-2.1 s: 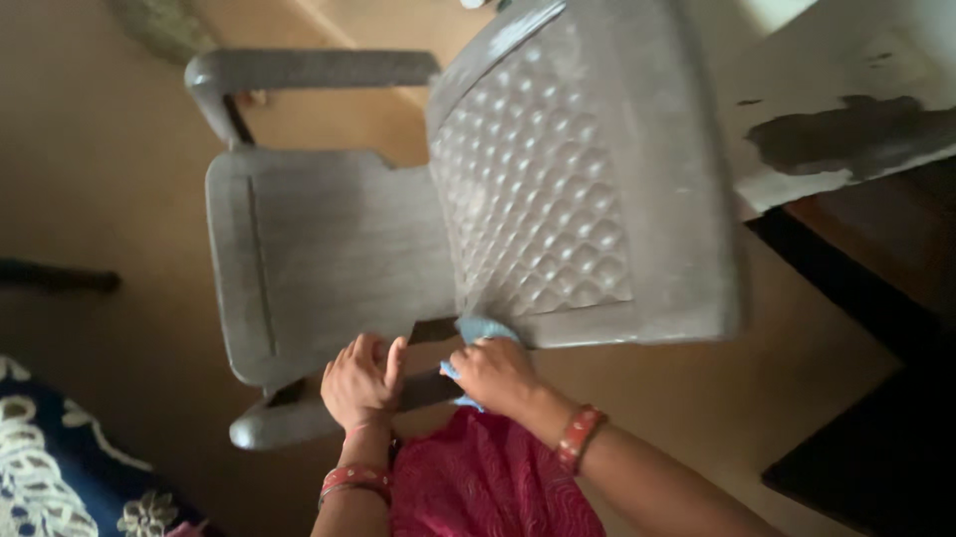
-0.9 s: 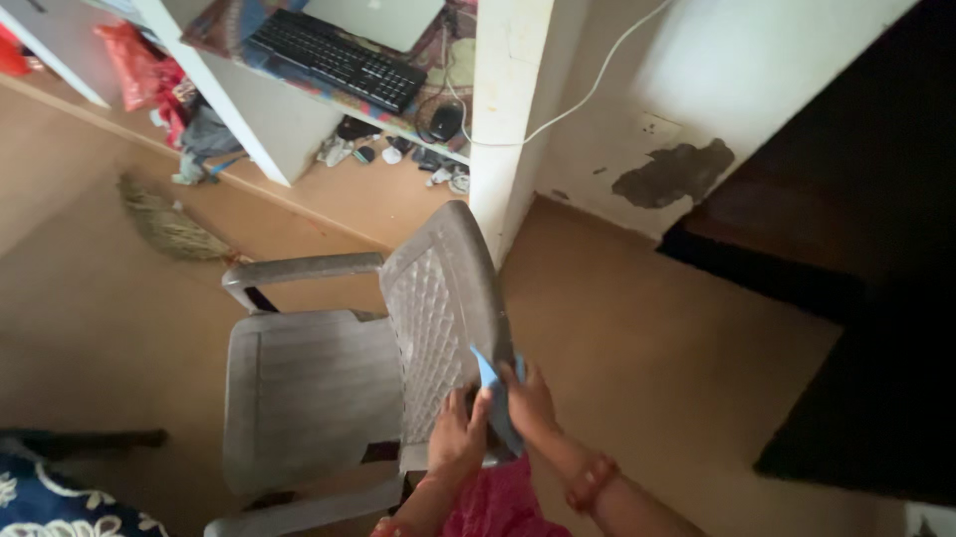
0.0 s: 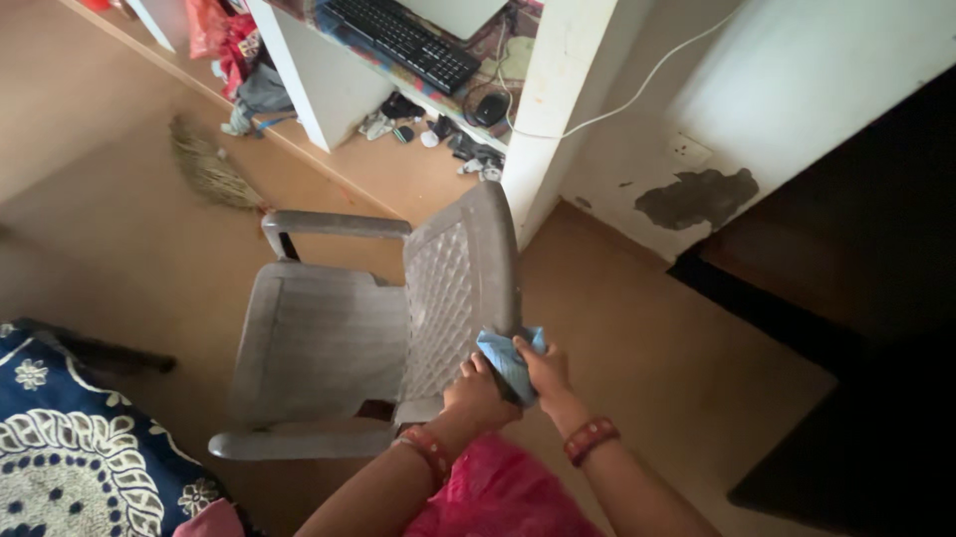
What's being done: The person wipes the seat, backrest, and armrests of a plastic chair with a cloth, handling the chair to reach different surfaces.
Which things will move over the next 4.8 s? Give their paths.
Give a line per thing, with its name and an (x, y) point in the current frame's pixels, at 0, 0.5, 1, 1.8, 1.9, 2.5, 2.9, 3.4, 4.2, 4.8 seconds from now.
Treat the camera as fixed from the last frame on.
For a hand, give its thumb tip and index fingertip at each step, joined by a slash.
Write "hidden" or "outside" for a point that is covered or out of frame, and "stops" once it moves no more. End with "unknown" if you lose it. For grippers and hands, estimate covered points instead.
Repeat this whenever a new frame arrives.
grey plastic armchair: (391, 328) (423, 321) (464, 405) outside outside outside outside outside outside outside
light blue cloth: (509, 359) (512, 293) (520, 257) (609, 435) (640, 465) (696, 465) (781, 483) (690, 417) outside outside
left hand: (519, 414)/(470, 351) (539, 431)/(482, 369) (527, 501)/(488, 443) outside outside (718, 485)/(690, 478) (743, 440)/(721, 448) (721, 390)/(704, 383) outside outside
right hand: (516, 336)/(514, 348) (508, 355)/(493, 340) (511, 307)/(504, 295) (605, 426)/(608, 414) (620, 447)/(616, 429) (675, 427)/(660, 427) (686, 313)/(647, 300) (653, 271)/(610, 301) (769, 511)/(757, 516) (684, 481)/(614, 464)

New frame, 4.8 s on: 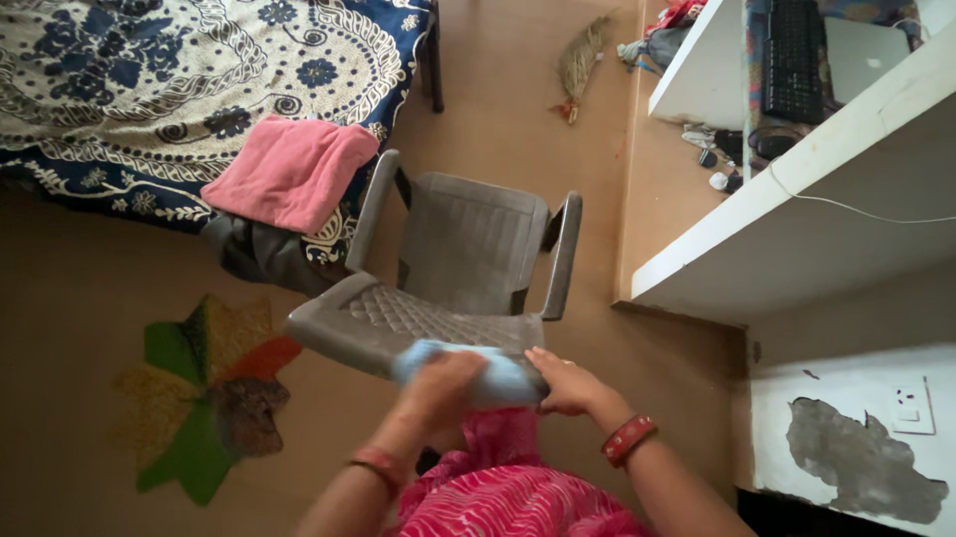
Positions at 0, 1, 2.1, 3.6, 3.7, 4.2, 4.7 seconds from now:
grey plastic armchair: (451, 283) (447, 294) (454, 298) (470, 286) (477, 286) (490, 275) (480, 271)
light blue cloth: (478, 373) (382, 355) (339, 338) (476, 370) (497, 375) (501, 373) (514, 359)
left hand: (471, 387)/(481, 368) (397, 391)/(405, 355) (384, 336)/(363, 328) (527, 363)/(501, 361) (541, 361)/(523, 361) (465, 318)/(451, 312) (462, 343)/(448, 349)
right hand: (541, 413)/(527, 352) (547, 408)/(539, 354) (545, 413)/(538, 352) (552, 366)/(550, 327) (547, 339)/(546, 315) (513, 368)/(503, 351) (512, 351)/(523, 338)

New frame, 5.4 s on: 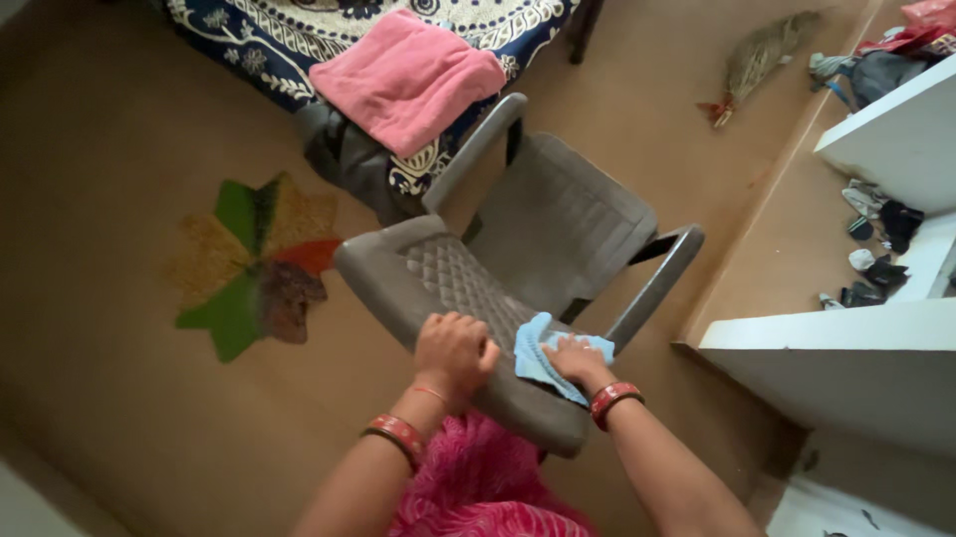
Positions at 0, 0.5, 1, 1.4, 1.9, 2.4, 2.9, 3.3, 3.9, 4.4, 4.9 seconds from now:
grey plastic armchair: (515, 280) (475, 247) (480, 228) (484, 204) (483, 194) (476, 200) (479, 220) (481, 215) (483, 205) (486, 201) (473, 211)
light blue cloth: (550, 355) (490, 329) (481, 320) (409, 274) (462, 274) (472, 279) (447, 298) (521, 307) (511, 325) (440, 260) (520, 300)
left hand: (493, 346)/(480, 347) (477, 321)/(472, 284) (405, 292)/(395, 287) (408, 296)/(398, 289) (407, 298)/(399, 289) (406, 296)/(399, 286) (418, 301)/(406, 290) (424, 307)/(411, 291) (420, 309)/(411, 291) (420, 307)/(408, 287) (417, 299)/(405, 282)
right hand: (543, 349)/(557, 346) (466, 342)/(458, 322) (456, 315)/(464, 297) (396, 277)/(396, 253) (450, 254)/(457, 254) (458, 243)/(462, 268) (420, 293)/(419, 279) (498, 286)/(507, 302) (507, 319)/(525, 314) (430, 244)/(430, 239) (501, 290)/(502, 278)

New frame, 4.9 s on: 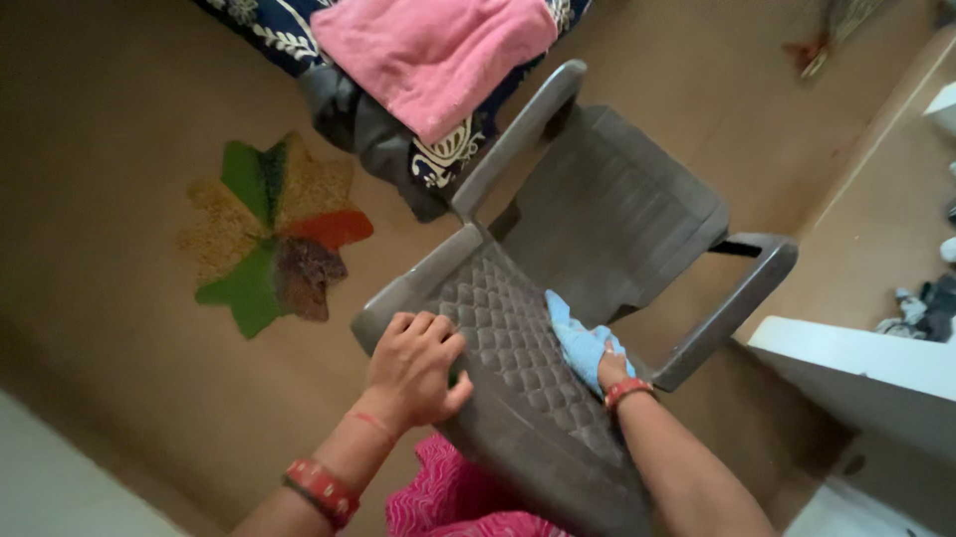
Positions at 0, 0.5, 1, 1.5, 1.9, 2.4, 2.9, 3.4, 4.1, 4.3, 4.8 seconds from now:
grey plastic armchair: (553, 291) (547, 344) (557, 337) (551, 353) (573, 354) (702, 317) (690, 225) (764, 182) (759, 164) (714, 140) (729, 193)
light blue cloth: (583, 343) (511, 346) (507, 413) (306, 367) (382, 358) (552, 256) (861, 221) outside outside (867, 175) (800, 68)
left hand: (466, 375)/(452, 350) (476, 365)/(457, 348) (454, 349)/(481, 345) (293, 357)/(304, 348) (372, 348)/(388, 346) (544, 286)/(552, 265) (845, 312)/(879, 267) outside outside (916, 149)/(906, 125) (856, 80)/(826, 63)
right hand: (561, 333)/(561, 310) (491, 337)/(485, 334) (461, 409)/(452, 360) (509, 459)/(494, 382) (577, 462)/(543, 366) (843, 247)/(867, 197) (903, 111)/(859, 83) (954, 63)/(905, 40) outside/(919, 23) outside/(926, 37) outside

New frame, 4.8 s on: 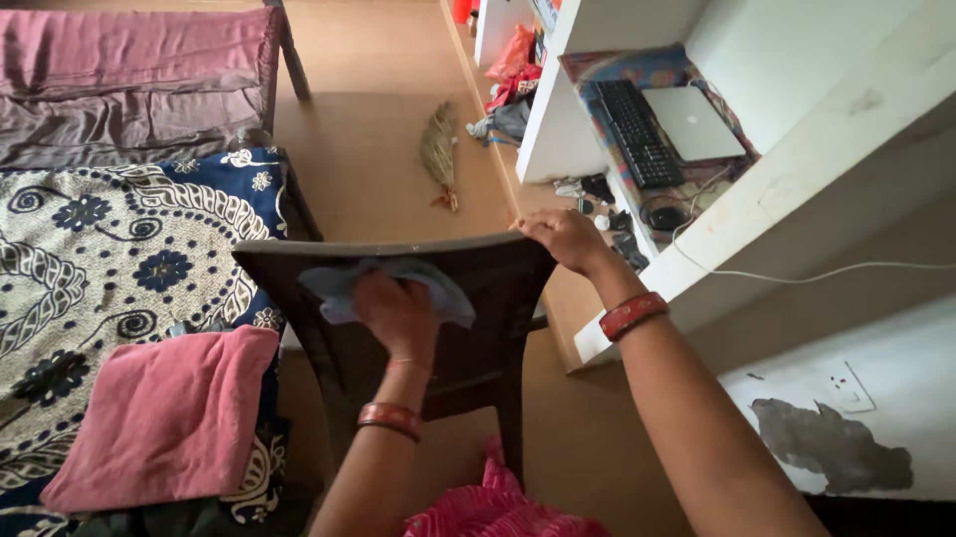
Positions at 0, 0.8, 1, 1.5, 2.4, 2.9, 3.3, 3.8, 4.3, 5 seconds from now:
grey plastic armchair: (433, 351) (434, 352) (431, 349) (417, 348) (419, 330) (411, 339) (413, 327) (424, 335) (409, 346) (415, 332)
light blue cloth: (388, 291) (404, 307) (366, 295) (496, 291) (511, 285) (511, 317) (514, 305) (473, 374) (534, 279) (541, 283)
left hand: (416, 277)/(397, 280) (421, 314)/(405, 320) (390, 284)/(369, 287) (514, 293)/(511, 289) (551, 297)/(546, 282) (520, 320)/(521, 312) (527, 338)/(521, 334) (510, 346)/(516, 354) (533, 294)/(530, 276) (544, 232)/(541, 207)
right hand: (526, 226)/(522, 227) (529, 222)/(523, 230) (532, 225)/(520, 231) (534, 228)/(522, 233) (540, 207)/(519, 237) (531, 237)/(518, 233) (525, 219)/(519, 237) (523, 210)/(518, 228) (525, 215)/(516, 225) (546, 192)/(515, 213)

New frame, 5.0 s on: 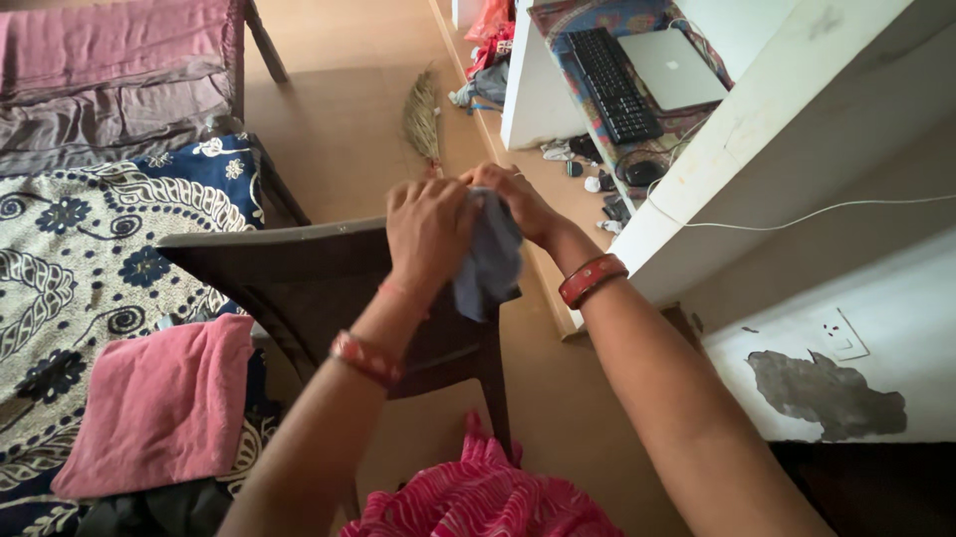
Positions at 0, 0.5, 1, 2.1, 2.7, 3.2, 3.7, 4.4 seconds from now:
grey plastic armchair: (366, 313) (401, 312) (410, 303) (399, 296) (396, 303) (397, 294) stops
light blue cloth: (487, 254) (522, 250) (584, 250) (733, 301) (620, 168) (493, 357) (539, 285) (569, 308)
left hand: (478, 200)/(473, 175) (482, 200)/(453, 168) (458, 191)/(439, 146) (457, 198)/(437, 144) (455, 200)/(434, 149) stops
right hand: (487, 159)/(462, 184) (546, 212)/(564, 217) (631, 216)/(633, 223) (642, 262)/(653, 266) (596, 241)/(581, 243) (496, 321)/(503, 330) (579, 303)/(590, 295) (529, 293)/(532, 285)

